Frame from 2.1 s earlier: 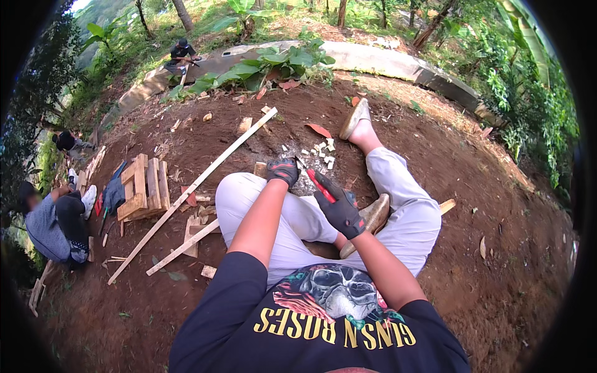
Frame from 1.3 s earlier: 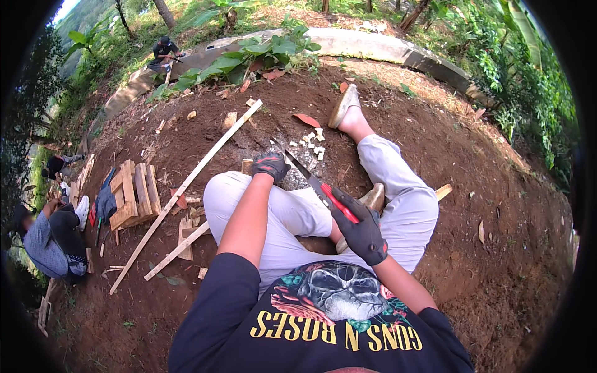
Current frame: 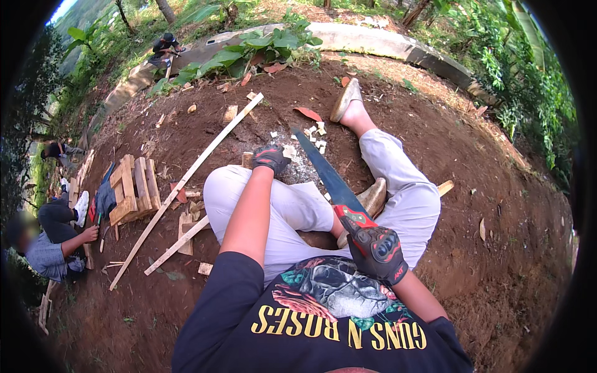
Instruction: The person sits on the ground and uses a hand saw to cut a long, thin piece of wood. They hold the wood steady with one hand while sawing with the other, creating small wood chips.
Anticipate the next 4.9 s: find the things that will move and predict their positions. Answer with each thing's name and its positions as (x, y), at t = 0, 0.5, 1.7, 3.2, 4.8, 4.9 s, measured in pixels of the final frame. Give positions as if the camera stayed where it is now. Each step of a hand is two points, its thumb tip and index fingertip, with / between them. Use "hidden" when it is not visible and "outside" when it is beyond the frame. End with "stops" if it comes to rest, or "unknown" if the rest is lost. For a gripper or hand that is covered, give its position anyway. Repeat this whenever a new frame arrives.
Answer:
hand saw with red handle: (340, 191) (341, 191) (312, 175) (324, 190) (300, 161) (299, 161)
right hand: (353, 244)/(345, 220) (355, 246)/(349, 231) (331, 210)/(332, 186) (345, 226)/(344, 202) (312, 187)/(312, 168) (313, 187)/(312, 167)

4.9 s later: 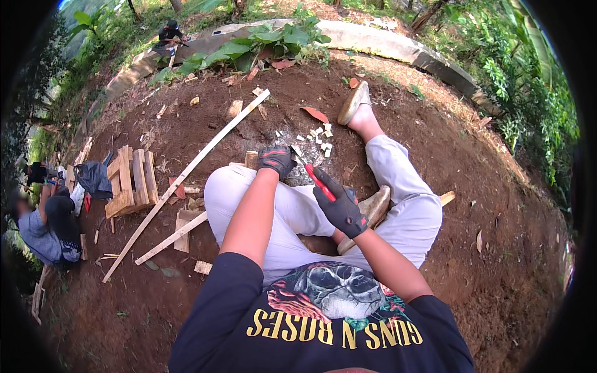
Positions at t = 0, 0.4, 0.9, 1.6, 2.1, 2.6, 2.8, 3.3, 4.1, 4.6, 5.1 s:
hand saw with red handle: (305, 164) (332, 202) (305, 162) (299, 156) (333, 205) (310, 168) (338, 209) (368, 217) (303, 165) (318, 168) (328, 176)
left hand: (293, 160)/(286, 152) (291, 159)/(283, 150) (293, 156)/(284, 151) (294, 159)/(286, 151) (291, 159)/(281, 150) (292, 159)/(282, 147) (291, 160)/(282, 149) (289, 163)/(277, 150) (282, 163)/(272, 155) (292, 152)/(286, 144) (296, 150)/(287, 143)
right hand: (318, 192)/(318, 171) (346, 236)/(347, 213) (314, 187)/(314, 168) (308, 180)/(308, 159) (350, 241)/(350, 216) (325, 198)/(325, 177) (357, 245)/(358, 224) (385, 250)/(389, 235) (314, 196)/(315, 173) (323, 195)/(324, 171) (338, 205)/(337, 180)

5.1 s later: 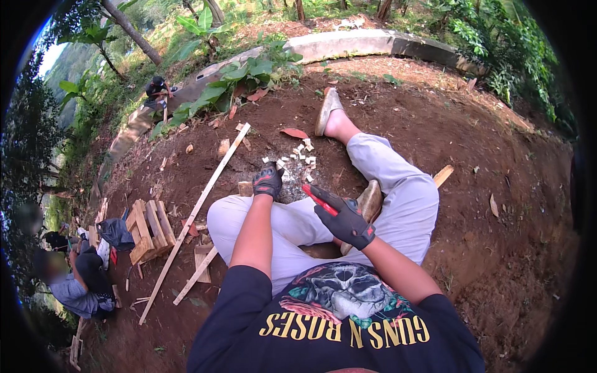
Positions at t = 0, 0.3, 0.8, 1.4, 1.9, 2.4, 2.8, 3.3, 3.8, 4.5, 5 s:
hand saw with red handle: (302, 186) (322, 202) (314, 208) (271, 165) (322, 205) (274, 160) (320, 202) (278, 166) (319, 204) (321, 204) (277, 162)
right hand: (318, 211)/(312, 188) (343, 232)/(338, 208) (338, 238)/(333, 215) (285, 183)/(277, 164) (342, 231)/(337, 209) (289, 179)/(284, 162) (341, 227)/(335, 207) (296, 190)/(290, 172) (341, 233)/(335, 209) (344, 233)/(338, 211) (295, 181)/(290, 163)

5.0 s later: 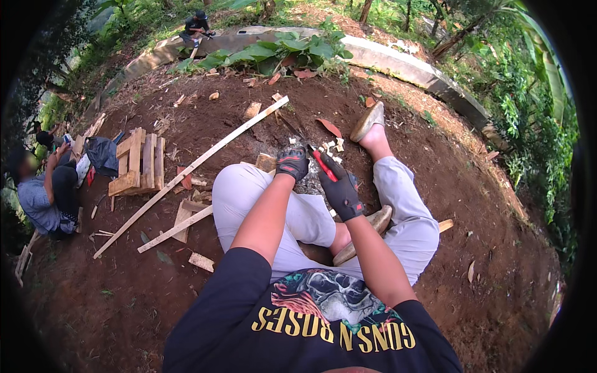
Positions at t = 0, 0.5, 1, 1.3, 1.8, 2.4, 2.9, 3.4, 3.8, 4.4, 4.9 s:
hand saw with red handle: (313, 152) (349, 224) (311, 165) (346, 212) (322, 162) (306, 151) (326, 202) (332, 215) (326, 208) (323, 204) (332, 209)
shorter thin wooden strip: (199, 216) (196, 219) (193, 221) (193, 220) (194, 218) (198, 217) (198, 218) (206, 214) (203, 219) (260, 179) (275, 180)
left hand: (304, 160)/(302, 153) (303, 159)/(298, 156) (304, 161)/(301, 155) (304, 162)/(296, 151) (302, 161)/(292, 154) (299, 157)/(295, 154) (297, 157)/(293, 156) (302, 156)/(297, 152) (304, 157)/(300, 155) (298, 169)/(295, 159) (302, 173)/(292, 176)
right hand: (324, 178)/(325, 158) (359, 260)/(361, 236) (319, 189)/(322, 170) (352, 245)/(355, 226) (326, 195)/(331, 171) (313, 178)/(315, 157) (337, 237)/(339, 215) (343, 255)/(348, 231) (337, 248)/(341, 222) (318, 254)/(325, 230) (334, 257)/(342, 230)

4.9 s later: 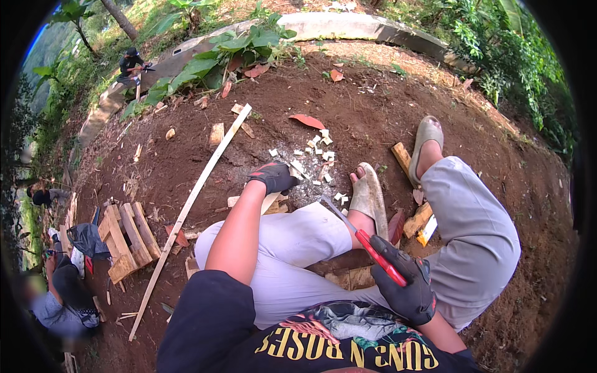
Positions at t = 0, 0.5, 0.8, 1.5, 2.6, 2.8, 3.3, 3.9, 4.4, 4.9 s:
hand saw with red handle: (350, 227) (362, 227) (343, 237) (282, 166) (326, 212) (321, 203) (308, 194) (290, 173) (338, 219) (314, 192)
shorter thin wooden strip: (268, 201) (263, 214) (261, 211) (262, 207) stops
right hand: (371, 279)/(369, 247) (389, 275)/(387, 245) (375, 290)/(374, 272) (301, 209)/(295, 181) (350, 255)/(345, 227) (345, 249)/(339, 221) (332, 236)/(328, 211) (311, 210)/(306, 184) (361, 261)/(355, 233) (334, 229)/(330, 201)

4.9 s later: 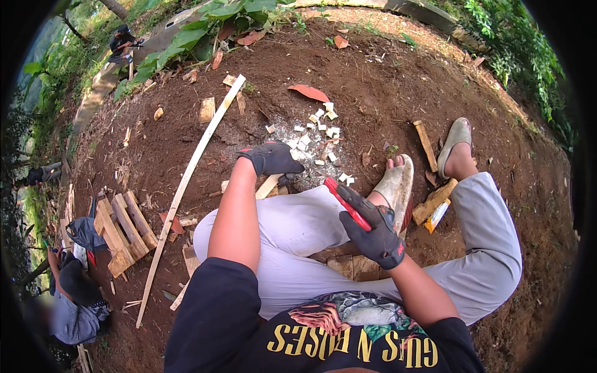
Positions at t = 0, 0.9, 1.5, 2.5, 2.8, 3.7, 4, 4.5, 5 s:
hand saw with red handle: (324, 178) (458, 192) (528, 234) (387, 201) (388, 204) (390, 192) (396, 193) (382, 126) (296, 119)
shorter thin wooden strip: (266, 187) (259, 183) (262, 173) (278, 187) (278, 184) (282, 185) stops
left hand: (298, 170)/(288, 170) (275, 161)/(272, 163) (289, 152)/(279, 152) (311, 175)/(293, 168) (312, 174)/(299, 172) (312, 171)/(302, 175) (314, 172)/(300, 175) (319, 172)/(300, 176) (319, 170)/(309, 176)
right hand: (344, 219)/(341, 189) (473, 265)/(481, 227) (486, 289)/(518, 258) (419, 263)/(417, 226) (418, 259)/(415, 222) (425, 245)/(423, 215) (427, 246)/(424, 215) (414, 193)/(417, 154) (319, 152)/(316, 126)

